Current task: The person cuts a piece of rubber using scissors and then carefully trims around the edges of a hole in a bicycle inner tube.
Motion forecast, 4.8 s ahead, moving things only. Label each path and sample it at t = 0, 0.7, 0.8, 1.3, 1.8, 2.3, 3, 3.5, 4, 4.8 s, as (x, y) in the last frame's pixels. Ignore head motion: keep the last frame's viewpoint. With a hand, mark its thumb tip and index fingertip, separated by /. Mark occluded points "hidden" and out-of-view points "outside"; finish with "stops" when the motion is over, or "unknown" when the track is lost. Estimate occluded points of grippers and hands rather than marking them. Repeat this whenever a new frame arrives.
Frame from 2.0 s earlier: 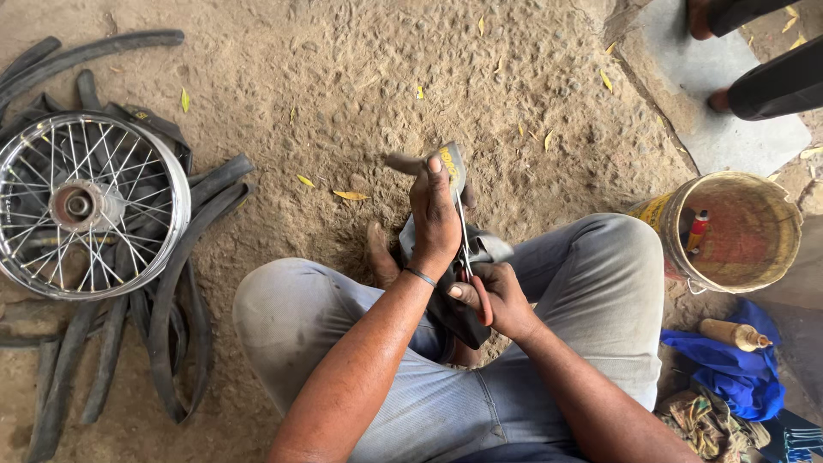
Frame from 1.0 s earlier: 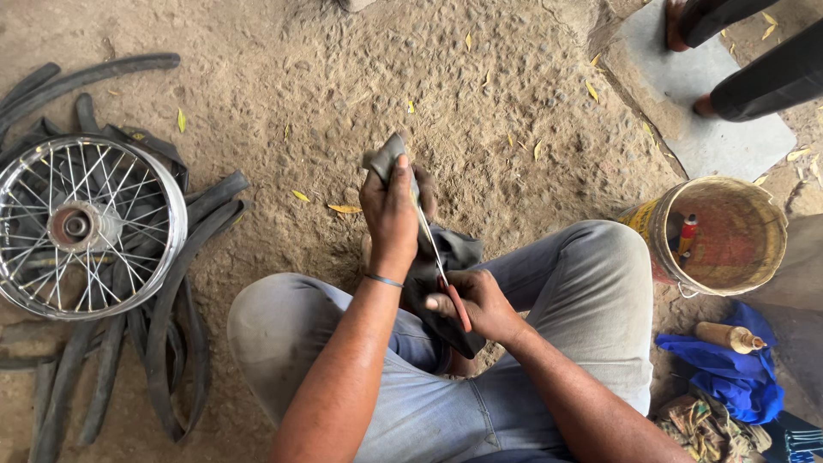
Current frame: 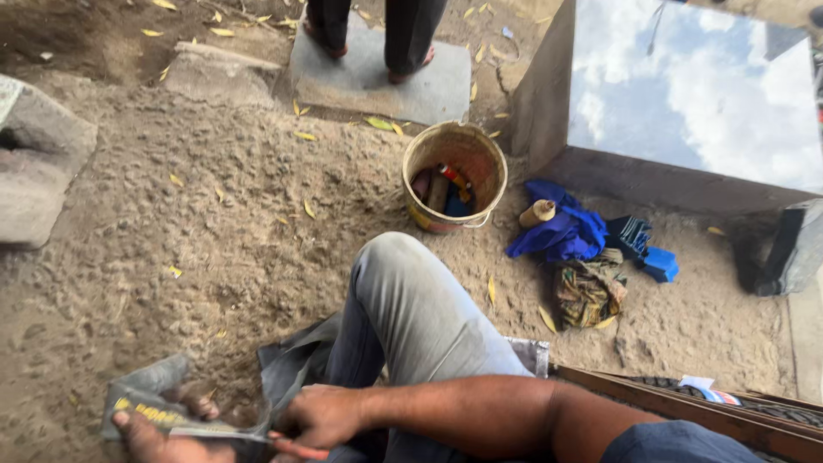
red-handled scissors: (257, 439) (256, 438) (269, 425) (286, 413) (298, 428) (285, 427) (268, 436) (267, 433) (271, 427) (265, 439)
grey-black rubber inner tube: (206, 418) (215, 404) (231, 392) (244, 372) (262, 384) (233, 397) (221, 393) (220, 394) (226, 397) (229, 417)
left hand: (110, 413)/(162, 380) (122, 400)/(165, 381) (160, 376)/(195, 356) (191, 359)/(235, 333) (214, 355)/(258, 350) (177, 357)/(173, 331) (118, 406)/(139, 384) (136, 401)/(173, 375) (140, 396)/(182, 376) (158, 385)/(185, 355)
right hand: (280, 456)/(286, 439) outside outside/(290, 451) outside/(308, 447) (285, 461)/(315, 429) outside/(311, 447) outside/(284, 457) outside/(286, 447) outside/(283, 450) outside/(302, 445)

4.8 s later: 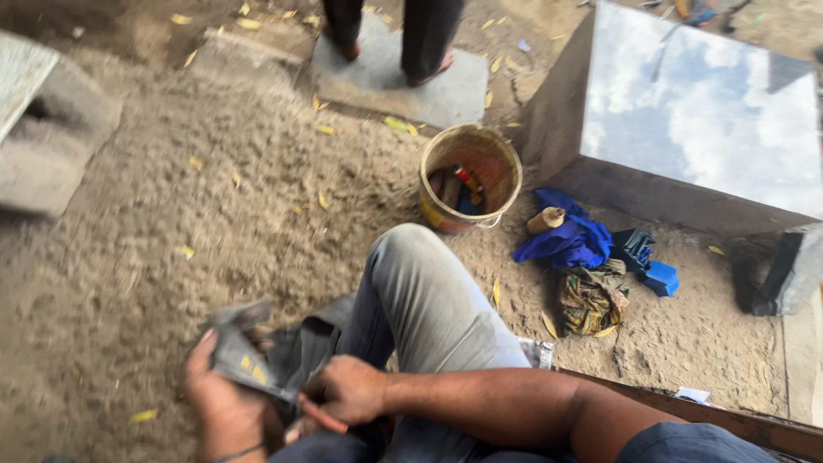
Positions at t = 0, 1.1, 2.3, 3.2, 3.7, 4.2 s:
red-handled scissors: (293, 399) (304, 396) (310, 384) (314, 366) (314, 371) (307, 377)
grey-black rubber inner tube: (264, 373) (261, 352) (261, 360) (270, 343) (268, 340) (257, 353)
left hand: (204, 333)/(229, 310) (189, 340)/(215, 324) (172, 336)/(213, 319) (209, 329)/(254, 316) (213, 325)/(254, 301) (178, 325)/(215, 316)
right hand: (304, 433)/(326, 410) (306, 405)/(308, 403) (307, 426)/(316, 390) (308, 405)/(309, 385) (308, 403)/(318, 385) (306, 421)/(307, 394)

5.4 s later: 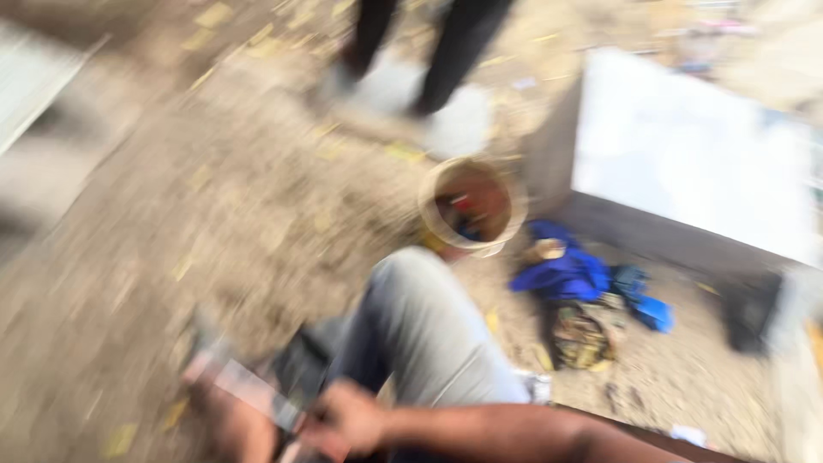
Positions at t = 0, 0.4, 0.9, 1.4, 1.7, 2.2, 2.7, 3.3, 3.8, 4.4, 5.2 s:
red-handled scissors: (289, 418) (265, 409) (268, 425) (263, 438) (278, 436) (276, 433) (315, 416) (315, 418) (305, 414) (302, 417) (295, 436)
grey-black rubber inner tube: (264, 386) (238, 380) (233, 397) (203, 405) (241, 411) (219, 390) (237, 379) (256, 397) (256, 373) (249, 379) (230, 399)
left hand: (186, 376)/(214, 348) (193, 357)/(225, 317) (177, 356)/(193, 324) (137, 401)/(165, 372) (150, 386)/(175, 346) (157, 384)/(188, 358) (160, 358)/(200, 349) (172, 384)/(217, 336) (178, 386)/(244, 356) (175, 385)/(247, 358) (174, 376)/(173, 338)
right hand: (300, 431)/(308, 422) (300, 429)/(291, 423) (290, 435)/(312, 434) (287, 455)/(299, 447) outside/(312, 453) outside/(299, 455) (322, 431)/(336, 423) (321, 460)/(327, 437) outside/(319, 426) (300, 460)/(324, 424) outside/(330, 451)

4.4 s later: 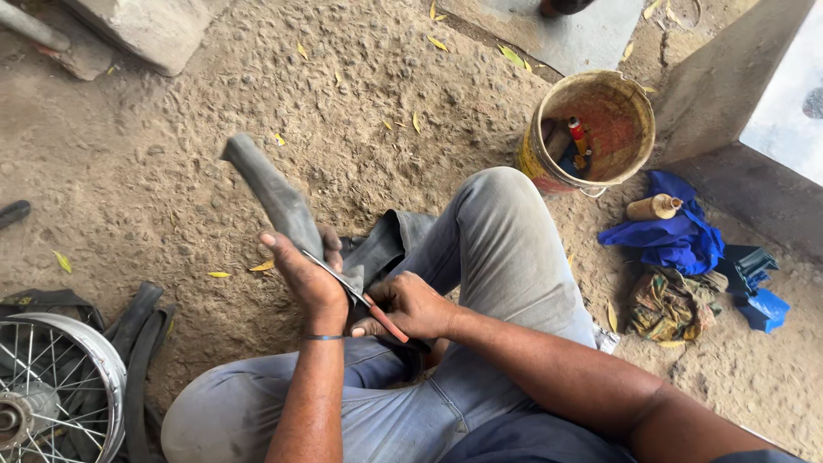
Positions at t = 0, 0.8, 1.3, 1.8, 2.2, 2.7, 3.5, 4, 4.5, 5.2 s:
red-handled scissors: (363, 298) (354, 313) (359, 317) (358, 306) (361, 301) (360, 297) (368, 294) (368, 298) (372, 287) (379, 273)
grey-black rubber inner tube: (321, 251) (304, 264) (312, 266) (315, 253) (320, 253) (324, 249) (326, 273) (324, 274) (339, 268) (341, 252)
left hand: (258, 238)/(321, 232) (258, 228)/(259, 195) (239, 233)/(291, 212) (251, 227)/(309, 210) (255, 227)/(312, 209) (271, 231)/(312, 227) (246, 225)/(288, 201) (228, 226)/(280, 196) (275, 228)/(319, 213) (304, 219)/(329, 207)
right hand: (357, 334)/(381, 311) (356, 357)/(382, 335) (358, 356)/(376, 323) (352, 343)/(372, 327) (353, 338)/(370, 319) (362, 336)/(374, 311) (363, 333)/(379, 317) (373, 331)/(378, 329) (369, 325)/(377, 313) (373, 304)/(387, 305)

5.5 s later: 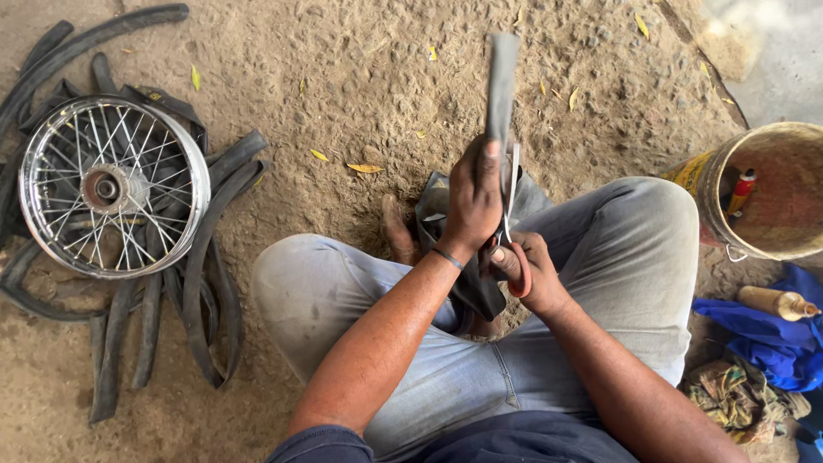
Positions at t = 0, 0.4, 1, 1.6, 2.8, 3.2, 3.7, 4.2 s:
red-handled scissors: (507, 229) (480, 249) (489, 243) (491, 242) (486, 246) (488, 248) (502, 236) (504, 234)
grey-black rubber inner tube: (502, 193) (467, 218) (486, 211) (487, 211) (478, 219) (481, 215) (494, 225) (495, 227)
left hand: (488, 146)/(509, 148) (449, 121)/(472, 116) (448, 131)/(484, 144) (451, 137)/(488, 140) (463, 128)/(479, 118) (446, 130)/(481, 140) (477, 136)/(499, 143) (489, 135)/(508, 153)
right hand: (488, 254)/(485, 264) (461, 274)/(481, 273) (469, 269)/(478, 251) (468, 264)/(484, 263) (466, 270)/(477, 269) (467, 271)/(479, 268) (478, 264)/(486, 259) (485, 252)/(487, 259)

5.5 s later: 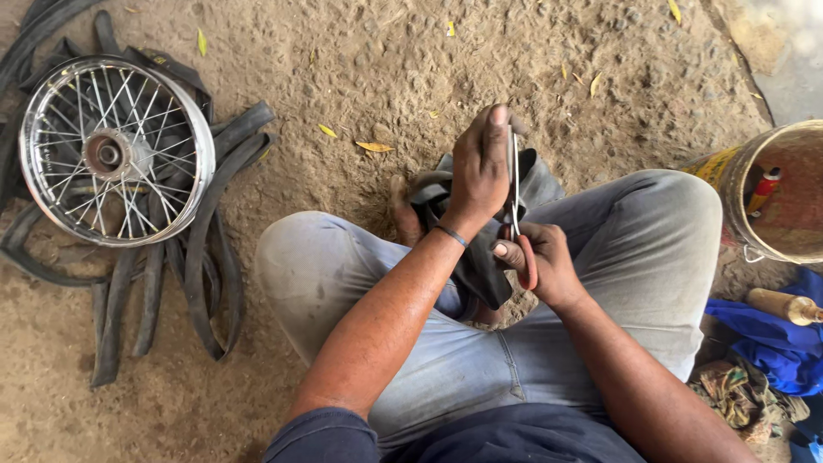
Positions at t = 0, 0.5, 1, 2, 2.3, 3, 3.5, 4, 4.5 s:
red-handled scissors: (516, 221) (533, 203) (534, 209) (526, 213) (533, 213) (559, 202) (564, 189) (565, 188) (568, 183)
grey-black rubber inner tube: (486, 234) (448, 214) stops
left hand: (498, 119)/(520, 133) (518, 135)/(541, 137) (540, 138)/(549, 152) (520, 133)/(532, 156) (531, 136)/(537, 146) (562, 147)/(553, 151) (574, 166)/(561, 174) (577, 180)/(557, 180) (577, 196)/(543, 197)
right hand: (494, 247)/(506, 249) (508, 234)/(509, 235) (525, 233)/(516, 249) (503, 237)/(508, 242) (516, 234)/(516, 244) (573, 233)/(518, 239) (565, 221)/(530, 236) (574, 224)/(525, 228) (589, 207)/(543, 223)

